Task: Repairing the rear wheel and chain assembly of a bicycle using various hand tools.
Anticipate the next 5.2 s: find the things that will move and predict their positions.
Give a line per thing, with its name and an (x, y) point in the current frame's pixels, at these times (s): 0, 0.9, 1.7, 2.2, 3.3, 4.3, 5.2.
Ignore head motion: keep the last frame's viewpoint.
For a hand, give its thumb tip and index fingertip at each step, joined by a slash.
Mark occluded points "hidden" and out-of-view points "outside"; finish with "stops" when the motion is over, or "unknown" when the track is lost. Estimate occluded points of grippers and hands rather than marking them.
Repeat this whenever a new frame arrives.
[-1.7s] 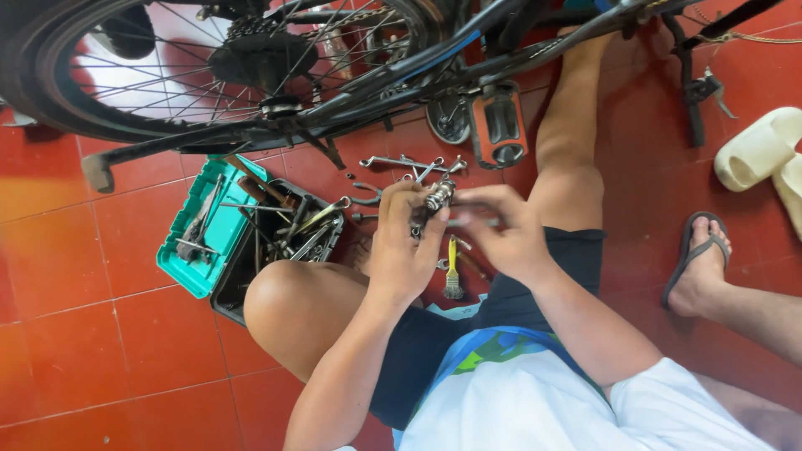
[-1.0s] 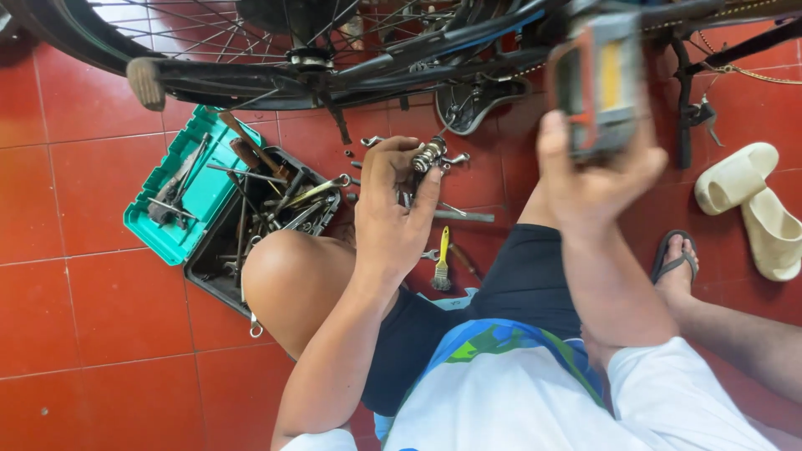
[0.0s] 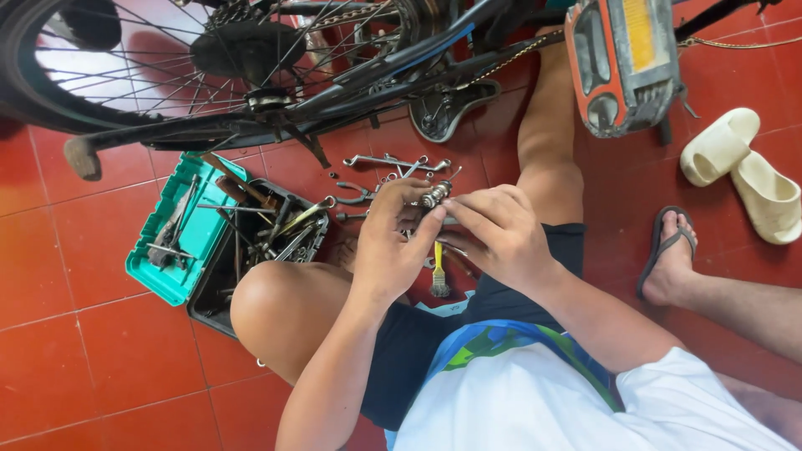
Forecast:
folding hex key multi-tool: (431, 200) (445, 199) (438, 202) (441, 194) (460, 165) (430, 188) (421, 187)
left hand: (441, 209)/(429, 191) (450, 209)/(439, 183) (428, 197)/(425, 169) (434, 198)/(421, 175) (468, 240)/(462, 202) (446, 228)/(455, 219) (429, 187)/(421, 175)
right hand: (438, 230)/(443, 205) (453, 236)/(450, 211) (446, 227)/(445, 211) (446, 216)/(445, 206) (473, 173)/(464, 189) (437, 212)/(427, 207) (430, 210)/(427, 208)

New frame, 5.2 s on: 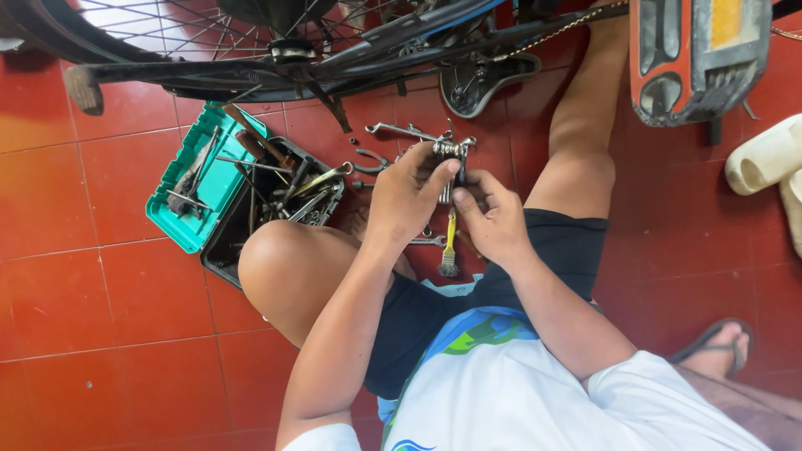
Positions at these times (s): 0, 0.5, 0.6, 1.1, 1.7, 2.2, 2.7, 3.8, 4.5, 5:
folding hex key multi-tool: (449, 165) (467, 184) (468, 181) (469, 176) (430, 177) (467, 200) (472, 192) (419, 116) (420, 112) (414, 118)
left hand: (457, 166)/(450, 152) (470, 194)/(464, 174) (471, 191)/(461, 172) (482, 190)/(460, 138) (420, 156)/(411, 147) (449, 172)/(466, 188) (450, 193)/(440, 216) (395, 200)/(391, 181) (419, 178)/(417, 154) (368, 169)/(370, 146)
right hand: (454, 191)/(452, 187) (452, 208)/(466, 150) (450, 206)/(462, 155) (454, 202)/(453, 173) (437, 209)/(428, 193) (477, 206)/(471, 189) (505, 151)/(469, 158) (404, 111)/(415, 113) (409, 106)/(414, 105) (433, 89)/(409, 96)

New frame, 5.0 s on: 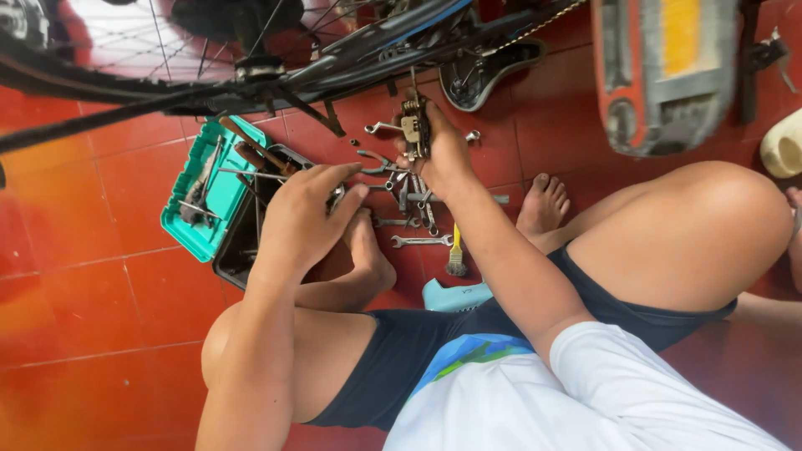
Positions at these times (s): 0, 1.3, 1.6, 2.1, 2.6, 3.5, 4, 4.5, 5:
folding hex key multi-tool: (415, 128) (429, 122) (411, 147) (410, 149) (417, 137) (407, 150) (413, 141) (414, 146) (392, 149)
left hand: (359, 194)/(360, 169) (352, 85)/(328, 86) (338, 90)/(316, 80) (341, 92)/(318, 84) (383, 144)/(338, 100) (413, 190)/(395, 141) (421, 179)/(400, 143) (408, 158)/(415, 173) (381, 147)/(394, 161)
right hand: (434, 97)/(409, 105) (395, 124)/(426, 121) (402, 137)/(404, 116) (420, 135)/(404, 127) (396, 144)/(415, 126) (420, 128)/(416, 123) (397, 133)/(416, 140) (407, 111)/(410, 127) (399, 97)/(374, 115)

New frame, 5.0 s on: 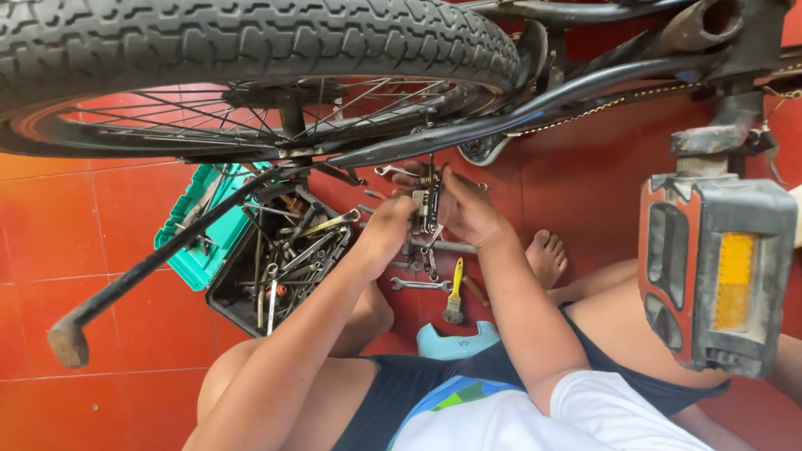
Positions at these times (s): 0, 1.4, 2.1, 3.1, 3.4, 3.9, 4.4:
folding hex key multi-tool: (429, 204) (428, 212) (421, 204) (399, 257) (394, 261) (404, 266) (408, 263)
left hand: (418, 201)/(424, 210) (423, 197)/(430, 232) (429, 211)/(403, 191) (399, 268)/(386, 249) (403, 272)/(389, 249) (408, 280)/(398, 257) (400, 281)/(393, 254)
right hand: (445, 158)/(414, 170) (430, 178)/(416, 177) (428, 176)/(420, 173) (501, 190)/(494, 191) (506, 240)/(526, 235) (510, 200)/(503, 199) (445, 170)/(449, 158)

